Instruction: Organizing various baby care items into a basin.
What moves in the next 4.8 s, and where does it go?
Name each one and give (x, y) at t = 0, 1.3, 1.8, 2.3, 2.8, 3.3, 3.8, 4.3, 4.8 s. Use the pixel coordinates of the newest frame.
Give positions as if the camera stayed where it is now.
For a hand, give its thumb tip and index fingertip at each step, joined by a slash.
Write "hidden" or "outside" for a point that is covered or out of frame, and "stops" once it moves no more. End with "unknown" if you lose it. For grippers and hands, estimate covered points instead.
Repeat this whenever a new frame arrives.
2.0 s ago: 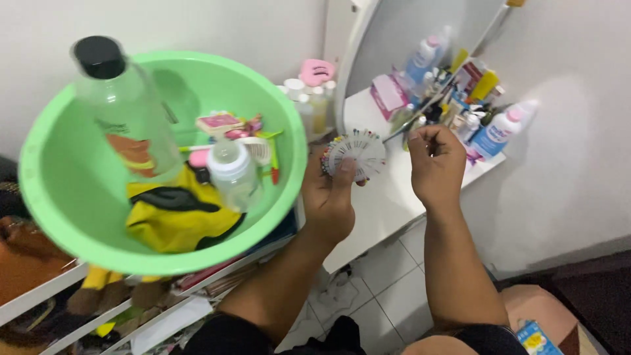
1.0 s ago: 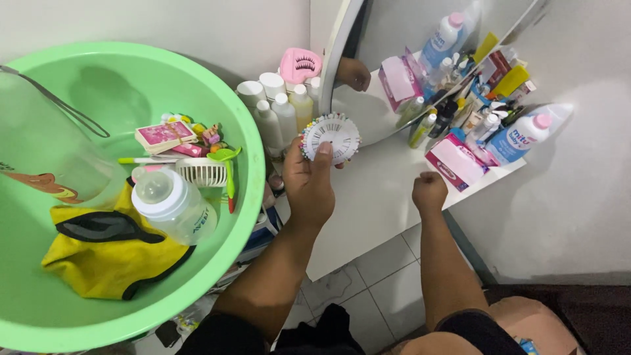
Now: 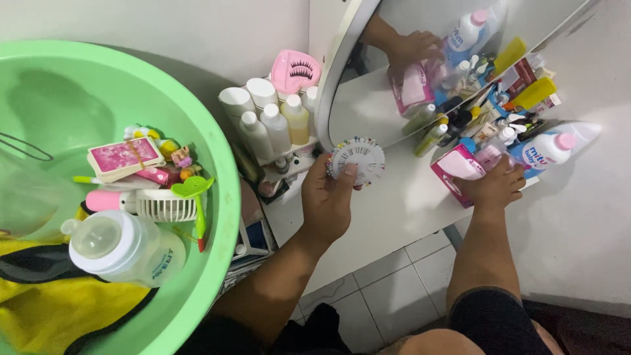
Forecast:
white round pin wheel: (357, 162) (338, 208) (116, 323) outside outside (80, 347) (179, 155) (166, 155) (166, 155)
pink Jolly tissue pack: (461, 174) (456, 176) (165, 216) outside (20, 321) stops
left hand: (350, 167)/(355, 158) (320, 237)/(331, 222) outside outside outside outside outside outside (379, 340)/(382, 303)
right hand: (450, 179)/(507, 155) (434, 229)/(515, 183) outside/(207, 266) outside outside outside (156, 178)/(179, 164) (169, 193)/(185, 161) (412, 229)/(417, 227)

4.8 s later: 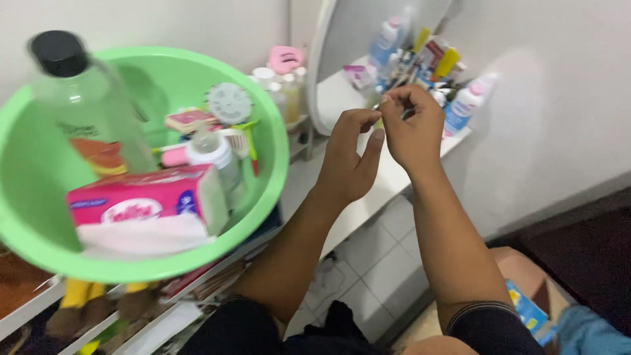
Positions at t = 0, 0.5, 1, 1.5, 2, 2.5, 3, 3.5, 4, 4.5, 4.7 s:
small yellow oil bottle with white cap: (389, 117) (389, 117) (386, 114) (390, 118) (384, 91) (229, 71) (166, 88) (180, 96) (198, 120) stops
left hand: (380, 131)/(377, 113) (385, 96)/(384, 88) (372, 92)/(371, 86) (371, 94)/(370, 89) (361, 115)/(359, 104) (292, 177)/(283, 154) (242, 213)/(221, 184) (196, 191)/(168, 158) (194, 180)/(164, 151) (372, 137)/(363, 111) (404, 114)/(399, 102)
right hand: (384, 98)/(387, 99) (409, 92)/(411, 92) (388, 104)/(392, 96) (400, 108)/(401, 102) (402, 71)/(408, 64) (251, 24)/(245, 14) (160, 56)/(152, 40) (189, 68)/(174, 17) (215, 78)/(209, 38) (377, 95)/(378, 84) (422, 94)/(424, 90)

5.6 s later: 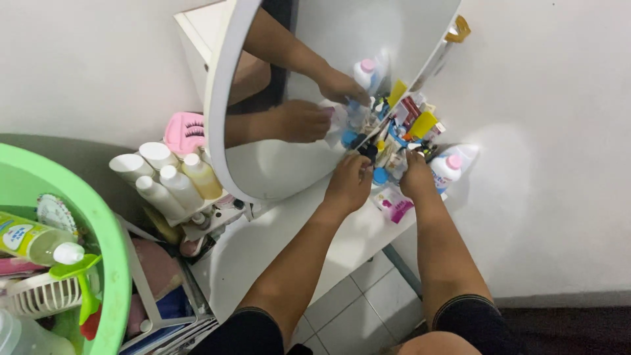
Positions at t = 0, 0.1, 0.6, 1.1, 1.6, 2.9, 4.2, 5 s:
clear toner bottle with white cap: (406, 166) (405, 161) (407, 169) (403, 178) outside hidden hidden hidden
left hand: (370, 168)/(368, 162) (369, 169)/(367, 162) (362, 173)/(361, 167) (347, 203)/(345, 189) outside unknown
right hand: (406, 172)/(409, 149) (406, 174)/(408, 149) (410, 172)/(410, 161) (410, 165)/(426, 154) (114, 281)/(135, 266) outside unknown

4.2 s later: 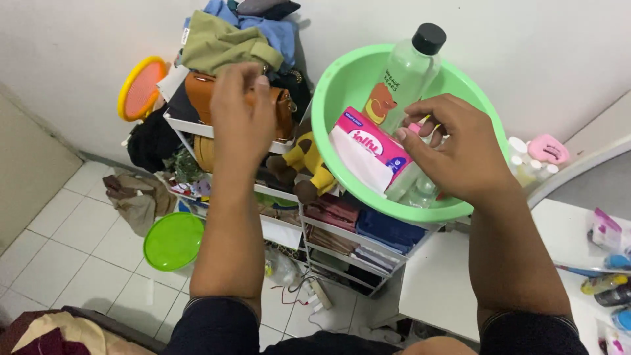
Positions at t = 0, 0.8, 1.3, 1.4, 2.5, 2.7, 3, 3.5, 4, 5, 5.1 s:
green plastic basin: (409, 133) (409, 133) (409, 133) (404, 131) (397, 128) (396, 128) (408, 120) (462, 84) (475, 78) (407, 131) (405, 130)
left hand: (264, 81)/(260, 72) (318, 172)/(306, 139) (321, 166)/(295, 139) (321, 165)/(294, 137) (345, 157)/(329, 130) (336, 154)/(305, 116) (334, 142)/(303, 101) (353, 102)/(325, 59) (352, 105)/(335, 62) (337, 140)/(313, 109) (337, 141)/(314, 109)
right hand: (402, 137)/(408, 113) (423, 139)/(433, 122) (404, 204)/(422, 137) (402, 223)/(415, 152) (483, 161)/(502, 163) (468, 168)/(471, 152) (487, 167)/(490, 137) (568, 138)/(575, 105) (572, 141)/(569, 107) (504, 164)/(485, 151) (505, 166)/(486, 152)

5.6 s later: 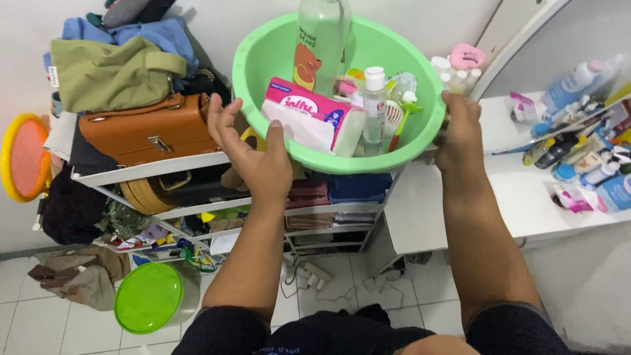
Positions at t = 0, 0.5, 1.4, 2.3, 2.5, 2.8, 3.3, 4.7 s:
left hand: (276, 125)/(243, 102) (440, 178)/(443, 156) (556, 159)/(564, 145) (495, 157)/(499, 132) (465, 167)/(460, 140) (387, 181)/(373, 156) (206, 198)/(179, 178) outside
right hand: (450, 98)/(449, 97) (595, 120)/(600, 121) (596, 169)/(598, 173) (498, 120)/(503, 123) (468, 113)/(472, 118) (405, 111)/(413, 115) (234, 141)/(243, 141) (170, 113)/(179, 120)

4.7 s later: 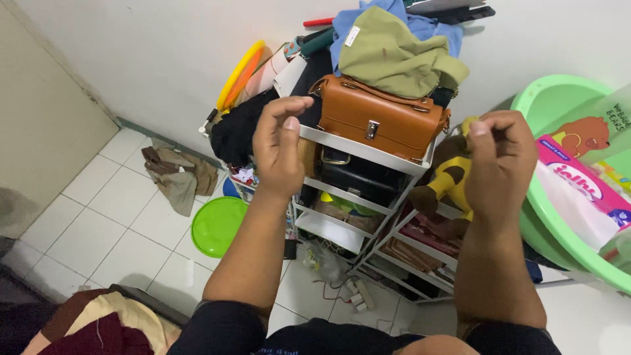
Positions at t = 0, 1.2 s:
left hand: (291, 119)/(302, 105) (490, 155)/(499, 136)
right hand: (478, 125)/(480, 134) outside

